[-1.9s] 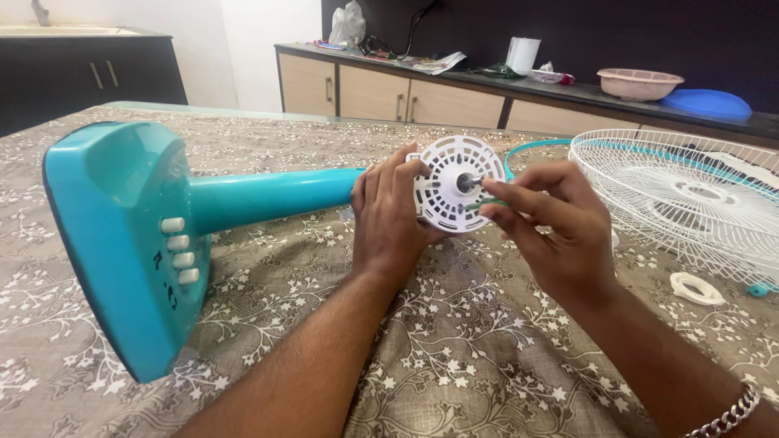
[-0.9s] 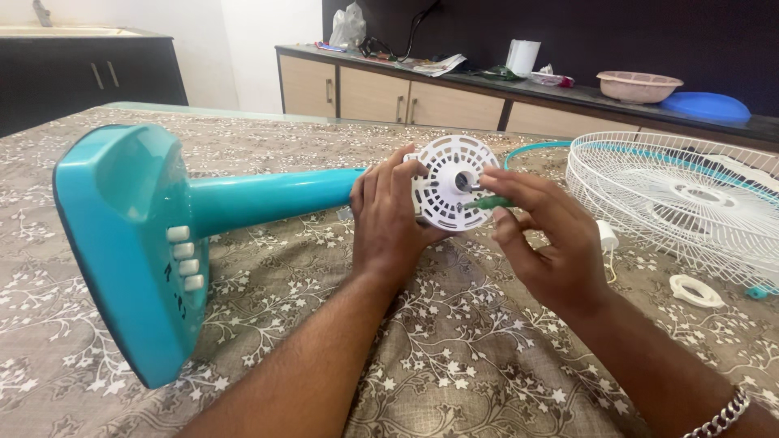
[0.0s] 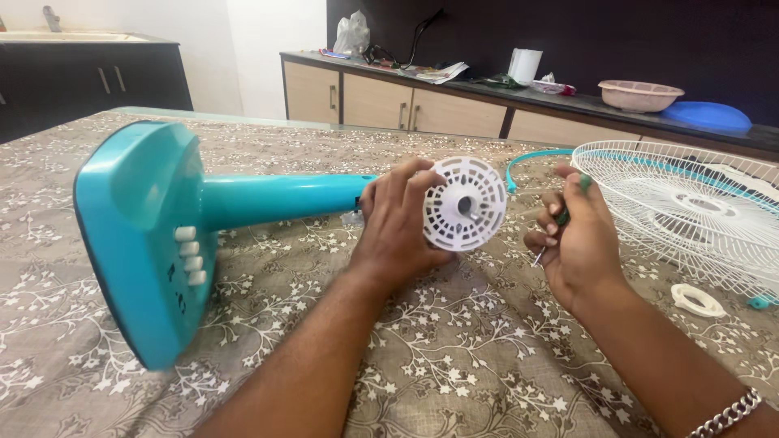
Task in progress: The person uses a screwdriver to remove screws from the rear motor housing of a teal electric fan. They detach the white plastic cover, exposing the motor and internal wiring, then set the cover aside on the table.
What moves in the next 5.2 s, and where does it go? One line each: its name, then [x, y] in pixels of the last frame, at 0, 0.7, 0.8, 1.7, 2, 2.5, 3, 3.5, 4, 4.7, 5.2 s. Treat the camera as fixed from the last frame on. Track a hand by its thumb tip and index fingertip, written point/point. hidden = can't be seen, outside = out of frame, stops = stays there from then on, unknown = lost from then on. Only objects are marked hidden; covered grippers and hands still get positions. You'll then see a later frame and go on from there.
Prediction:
teal electric fan body with motor: [231, 202] [239, 196] [239, 197] [241, 197] [242, 198] [253, 194] [248, 195] stops
green-handled screwdriver: [561, 219] [544, 194] [541, 174] [487, 177] [481, 152] [496, 152] [510, 151] [520, 210] [523, 221] [510, 221] [536, 218]
round white slotted motor cover: [464, 204] [464, 227] [465, 226] [465, 225] [465, 225] [474, 233] [470, 223] [469, 221] [466, 218] [460, 210] [464, 215]
left hand: [454, 263]/[439, 175] [452, 282]/[442, 175] [454, 279]/[444, 176] [452, 277]/[442, 176] [453, 274]/[443, 178] [459, 273]/[459, 183] [461, 268]/[451, 172] [459, 269]/[445, 173] [452, 271]/[436, 163] [446, 263]/[425, 159] [452, 264]/[433, 166]
right hand: [576, 179]/[553, 172] [563, 171]/[562, 161] [552, 145]/[552, 141] [485, 157]/[472, 174] [466, 138]/[463, 141] [511, 114]/[495, 111] [525, 116]/[499, 123] [517, 157]/[508, 193] [484, 216]/[496, 220] [478, 199]/[480, 210] [583, 194]/[559, 201]

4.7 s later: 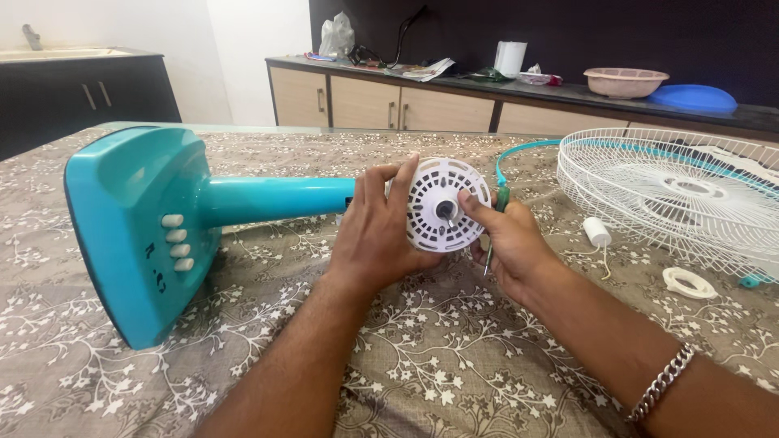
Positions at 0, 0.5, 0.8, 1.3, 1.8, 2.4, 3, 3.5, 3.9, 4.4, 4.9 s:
green-handled screwdriver: [498, 214] [525, 210] [519, 201] [512, 206] [512, 206] [513, 206] [496, 202] [500, 238] [494, 252] [507, 254] [508, 223]
round white slotted motor cover: [447, 206] [451, 211] [453, 211] [453, 210] [453, 203] [457, 200] [450, 197] [447, 196] [448, 196] [452, 210] [454, 231]
white cylindrical motor housing: [443, 163] [440, 164] [442, 163] [438, 164] [443, 159] [439, 156] [439, 153] [437, 150] [431, 154] [424, 159] [434, 159]
left hand: [437, 259]/[409, 157] [442, 261]/[417, 163] [442, 264]/[417, 165] [443, 259]/[424, 161] [440, 251]/[422, 158] [440, 249]/[430, 160] [444, 249]/[416, 155] [449, 249]/[409, 152] [447, 255]/[406, 150] [451, 270]/[422, 161] [456, 265]/[429, 204]
right hand: [465, 194]/[467, 205] [570, 183]/[546, 191] [539, 185]/[534, 186] [539, 187]/[524, 183] [497, 181]/[481, 200] [519, 191]/[517, 187] [499, 179]/[473, 182] [468, 205]/[471, 215] [480, 193]/[466, 217] [484, 199]/[479, 213] [485, 228]/[477, 219]

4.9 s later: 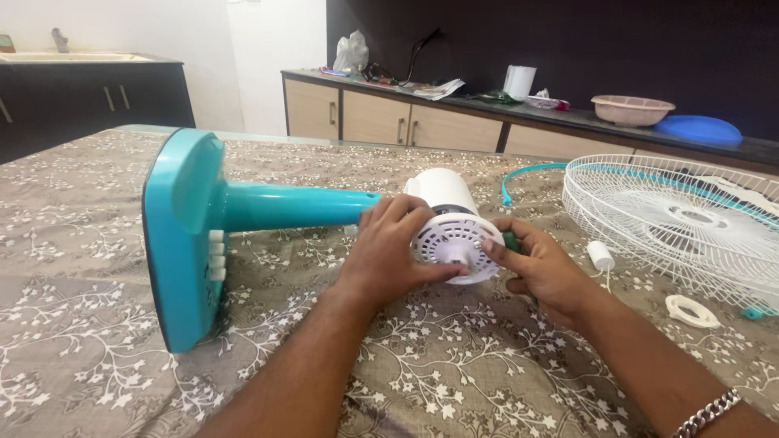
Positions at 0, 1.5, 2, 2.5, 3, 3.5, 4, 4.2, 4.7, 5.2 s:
green-handled screwdriver: [511, 243] [507, 265] [513, 246] [550, 218] [560, 235] [571, 253] [631, 183] [598, 212] [588, 239] [580, 264]
round white slotted motor cover: [458, 248] [449, 226] [452, 226] [451, 222] [455, 209] [483, 193] [597, 143] [566, 187] [560, 219] [570, 219]
left hand: [460, 282]/[435, 221] [429, 215]/[425, 206] [430, 217]/[425, 211] [433, 216]/[433, 209] [433, 218]/[433, 210] [450, 205]/[453, 202] [441, 210]/[428, 194] [431, 264]/[430, 245] [435, 248]/[447, 262] [455, 234]/[461, 252]
right hand: [489, 247]/[481, 238] [480, 226]/[484, 218] [470, 240]/[469, 229] [524, 207]/[521, 206] [531, 265]/[538, 268] [545, 210]/[523, 225] [594, 181]/[589, 173] [571, 216]/[567, 206] [555, 239]/[558, 216] [567, 279]/[565, 259]

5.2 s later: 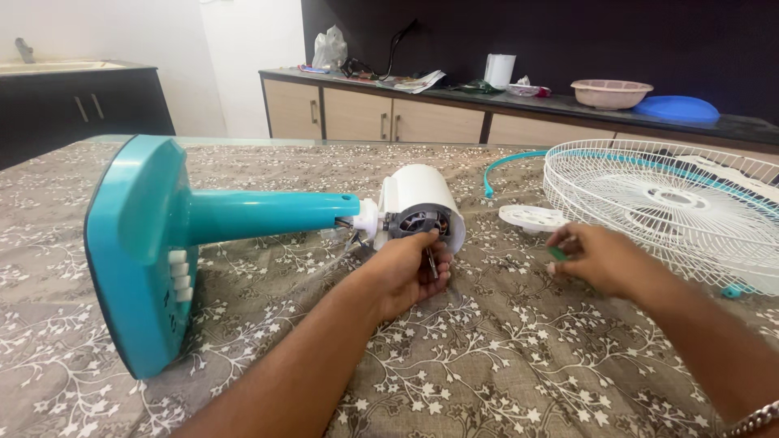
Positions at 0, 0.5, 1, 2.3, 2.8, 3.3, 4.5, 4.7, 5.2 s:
teal electric fan body with motor: [218, 215] [216, 216] [203, 215] [178, 206] [185, 206] [183, 209] [212, 221] stops
green-handled screwdriver: [559, 255] [571, 283] stops
white cylindrical motor housing: [420, 192] [420, 192] [430, 181] [416, 183] [423, 192] [471, 179] [687, 178] [692, 188] [704, 208]
left hand: [434, 232]/[441, 249] [436, 222]/[439, 247] [439, 224]/[432, 239] [400, 205]/[379, 219] [401, 218]/[395, 231] [406, 220]/[393, 233] [408, 240]/[416, 281] [388, 235]/[384, 274] [334, 225]/[336, 251]
right hand: [548, 270]/[546, 250] [501, 241]/[510, 238] [460, 154]/[418, 212] [466, 150]/[430, 151] [463, 166]/[449, 153] [514, 154]/[490, 151] [686, 163]/[704, 168] [685, 172]/[707, 175] [538, 183]/[561, 169]

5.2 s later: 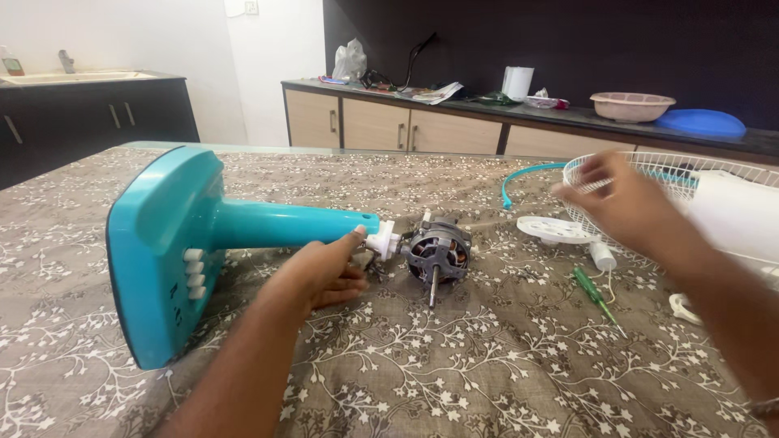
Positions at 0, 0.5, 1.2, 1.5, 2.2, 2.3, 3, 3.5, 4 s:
left hand: [358, 233]/[359, 260] [344, 220]/[351, 241] [338, 212]/[356, 235] [351, 216]/[356, 233] [352, 218]/[357, 231] [353, 219]/[357, 231] [429, 211]/[399, 224] [476, 255]/[453, 229] [466, 281]/[450, 247]
right hand: [560, 198]/[583, 184] [430, 274]/[475, 239] [441, 300]/[450, 250] [432, 308]/[423, 287] [433, 305]/[422, 289] [434, 302]/[421, 288] [488, 249]/[495, 235] [474, 263]/[482, 254] [480, 289]/[482, 276]

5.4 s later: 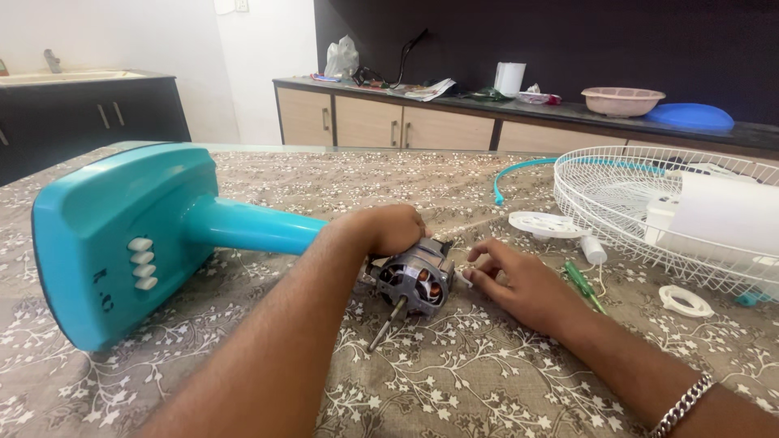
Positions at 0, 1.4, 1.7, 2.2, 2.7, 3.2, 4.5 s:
left hand: [424, 233]/[419, 241] [439, 243]/[416, 221] [454, 247]/[433, 238] [446, 240]/[431, 234] stops

